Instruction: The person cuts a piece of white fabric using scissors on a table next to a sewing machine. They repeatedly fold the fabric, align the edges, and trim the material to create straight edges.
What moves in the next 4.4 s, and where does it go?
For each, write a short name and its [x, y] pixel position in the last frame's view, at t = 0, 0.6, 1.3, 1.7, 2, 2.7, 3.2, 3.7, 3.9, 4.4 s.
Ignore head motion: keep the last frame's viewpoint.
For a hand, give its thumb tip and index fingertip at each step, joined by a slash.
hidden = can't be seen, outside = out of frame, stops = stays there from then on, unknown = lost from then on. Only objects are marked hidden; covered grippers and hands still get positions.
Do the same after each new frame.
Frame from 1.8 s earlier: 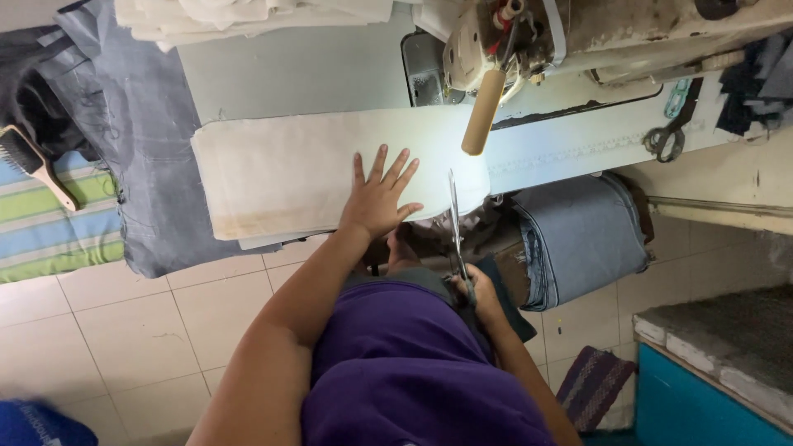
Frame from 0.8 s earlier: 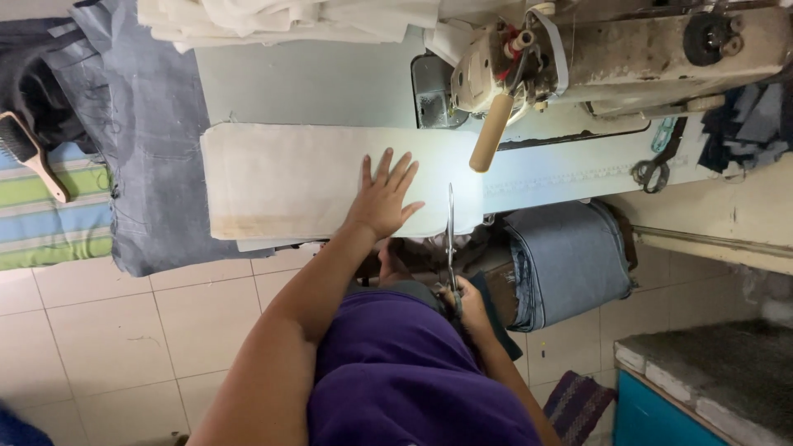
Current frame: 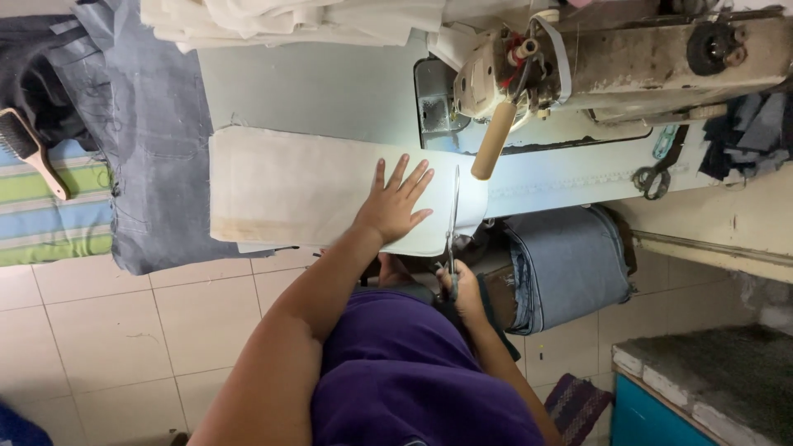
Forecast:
large metal tailor's scissors: [451, 242] [451, 241] [458, 242] [461, 276] [387, 252] [468, 237] [459, 225] [472, 235] [425, 233] [455, 237]
folded white fabric piece: [337, 190] [330, 195] [324, 178] [298, 143] [381, 107] [361, 167] [337, 158] [334, 157] [335, 156] [341, 152]
left hand: [432, 209]/[432, 173] [437, 208]/[443, 177] [431, 204]/[438, 174] [403, 169]/[407, 142] [352, 114]/[386, 116] [252, 200]/[218, 175] [300, 180]/[289, 146] [306, 176]/[309, 143] [340, 172]/[339, 141] [409, 181]/[415, 148]
right hand: [434, 267]/[442, 279] [435, 262]/[441, 272] [439, 264]/[446, 273] [454, 315]/[470, 309] [374, 268]/[389, 266] [455, 246]/[458, 256] [448, 234]/[457, 245] [448, 274]/[460, 277] [411, 268]/[427, 274] [441, 278]/[453, 283]

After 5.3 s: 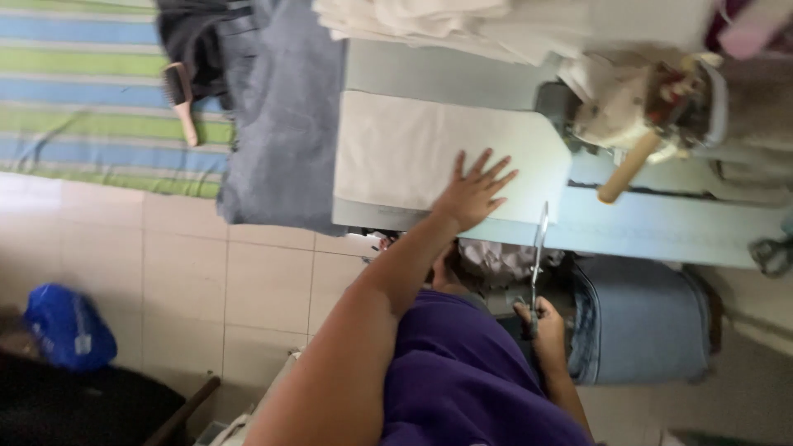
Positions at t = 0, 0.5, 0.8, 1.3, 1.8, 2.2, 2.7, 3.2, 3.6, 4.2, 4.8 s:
large metal tailor's scissors: [537, 270] [515, 272] [516, 260] [512, 271] [511, 268] [508, 258] [509, 261] [507, 255] [508, 247] [506, 253] [572, 261]
folded white fabric piece: [449, 157] [438, 157] [440, 160] [439, 162] [437, 170] [434, 173] [434, 175] [430, 180] [422, 189] [415, 195] [423, 151]
left hand: [508, 200]/[518, 169] [512, 210]/[517, 171] [517, 217]/[518, 173] [513, 215]/[516, 176] [507, 227]/[510, 184] [503, 229]/[507, 188] [502, 198]/[506, 178] [501, 207]/[506, 176] [497, 221]/[503, 190] [491, 232]/[499, 205] [497, 215]/[511, 191]
right hand: [515, 305]/[528, 318] [491, 309]/[501, 317] [489, 292]/[502, 305] [489, 302]/[501, 312] [486, 299]/[500, 308] [486, 290]/[489, 295] [481, 291]/[494, 303] [482, 282]/[492, 295] [487, 269]/[493, 282] [484, 273]/[490, 286] [542, 278]/[545, 293]

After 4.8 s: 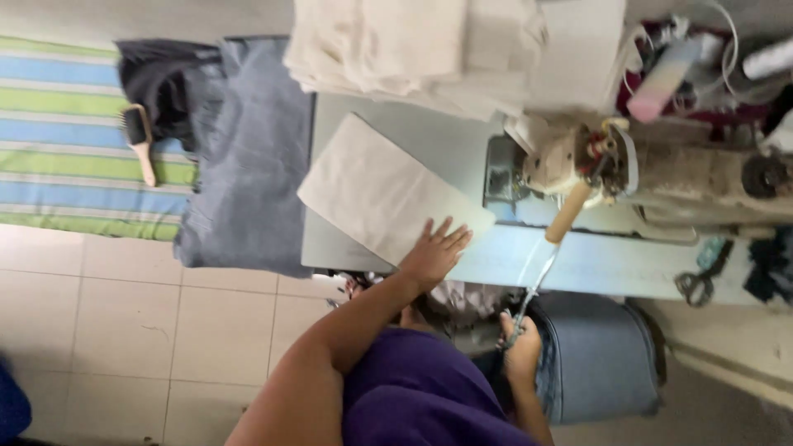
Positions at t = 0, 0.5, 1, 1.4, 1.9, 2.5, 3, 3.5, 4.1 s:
large metal tailor's scissors: [529, 297] [585, 257] [594, 258] stops
folded white fabric piece: [390, 196] [367, 184] [412, 16] [393, 23] stops
white fabric strip: hidden hidden hidden hidden hidden [438, 208] [421, 225] [406, 227] [387, 211]
white fabric strip: hidden hidden hidden hidden hidden [600, 98] [474, 154] stops
left hand: [460, 255]/[472, 233] [345, 188]/[319, 172] [398, 11]/outside [534, 60]/[555, 38] [560, 28]/[570, 4] [408, 168]/[402, 166] [389, 233]/[385, 229] [404, 222]/[408, 210] [226, 168]/[217, 179]
right hand: [504, 315]/[508, 330] [548, 273]/[569, 289] [533, 244]/[546, 230] [531, 244]/[544, 229] [531, 245]/[545, 230] [538, 247]/[554, 230] [437, 249]/[432, 229] [431, 232]/[431, 234] [515, 254]/[507, 259]

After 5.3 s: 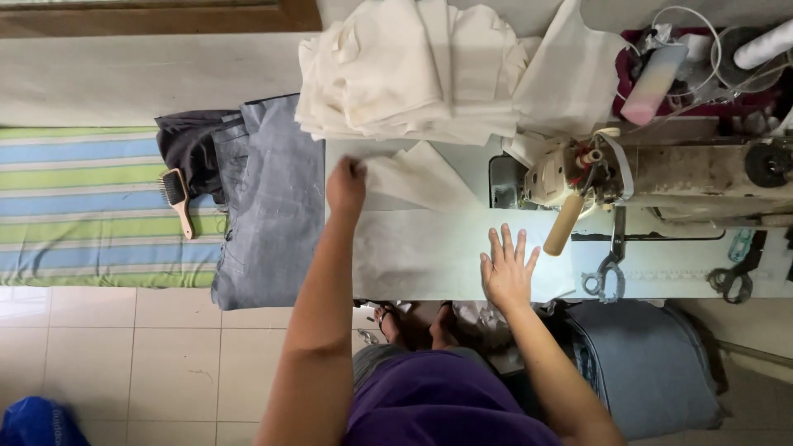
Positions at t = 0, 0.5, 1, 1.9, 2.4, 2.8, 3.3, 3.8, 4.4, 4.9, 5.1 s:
white fabric strip: [452, 254] [475, 259] [475, 259] hidden hidden hidden hidden hidden hidden hidden hidden
white fabric strip: [415, 177] [418, 214] [362, 186] [440, 251] [442, 258] [442, 253] [445, 246] [457, 249] [471, 256] stops
left hand: [363, 168]/[357, 166] [418, 209]/[417, 211] [258, 202]/[263, 200] [344, 280]/[327, 264] [344, 290]/[338, 264] [348, 285]/[352, 268] [351, 278]/[352, 260] [402, 239]/[394, 216] [397, 247]/[390, 220] stops
right hand: [482, 256]/[491, 231] [422, 226]/[428, 220] [489, 248]/[485, 238] [542, 288]/[562, 272] [541, 291]/[550, 276] [543, 287]/[549, 267] [540, 281]/[549, 261] [540, 285]/[554, 255] [548, 272]/[546, 256] [548, 284]/[551, 238] [540, 274]/[542, 238]

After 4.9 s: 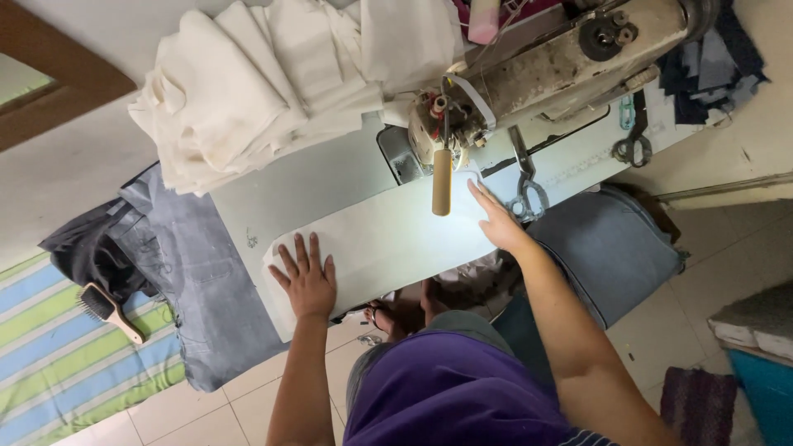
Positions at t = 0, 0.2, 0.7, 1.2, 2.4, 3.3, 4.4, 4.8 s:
white fabric strip: [387, 240] [386, 241] [384, 244] [390, 246] [389, 243] [394, 232] [408, 229] [408, 229]
white fabric strip: hidden hidden hidden hidden hidden [401, 21] [293, 234] [289, 217]
left hand: [330, 259]/[313, 235] [330, 259]/[313, 236] [331, 259]/[314, 236] [336, 263]/[317, 239] [332, 261]/[311, 239] [369, 32]/[365, 22] [322, 187]/[321, 189] [181, 243]/[173, 245]
right hand: [484, 226]/[468, 183] [473, 220]/[460, 187] [482, 237]/[466, 189] [435, 212]/[434, 191] [385, 252]/[376, 232] [460, 191]/[462, 173] [336, 189]/[343, 189] [395, 214]/[410, 194]

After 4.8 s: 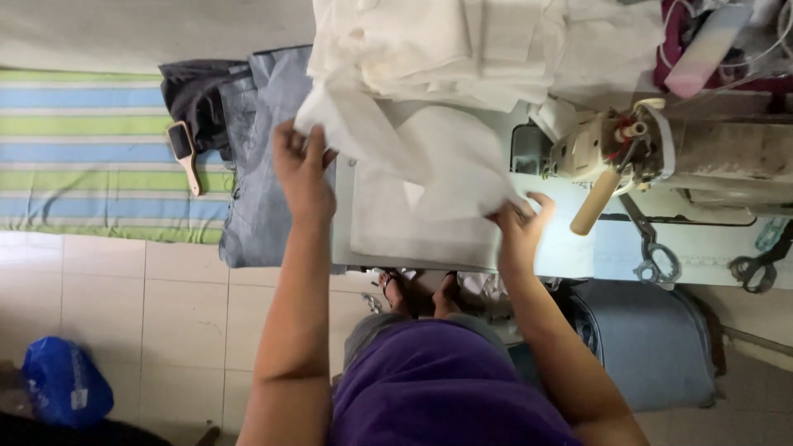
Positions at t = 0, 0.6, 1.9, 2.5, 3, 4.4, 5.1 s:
white fabric strip: [415, 155] [473, 208] [467, 225] [470, 230] [491, 219] [500, 229] [500, 229]
white fabric strip: hidden hidden hidden hidden [588, 80] [421, 207] [409, 207]
left hand: [317, 126]/[307, 125] [359, 231]/[359, 216] [403, 215]/[399, 188] [415, 195]/[415, 174] [577, 68]/[570, 58] [392, 187]/[385, 183] [412, 201]/[412, 216]
right hand: [503, 204]/[528, 194] [579, 251]/[615, 251] [573, 226]/[584, 197] [557, 225]/[567, 208] [552, 224]/[563, 209] [406, 221]/[416, 200] [414, 237]/[421, 225]

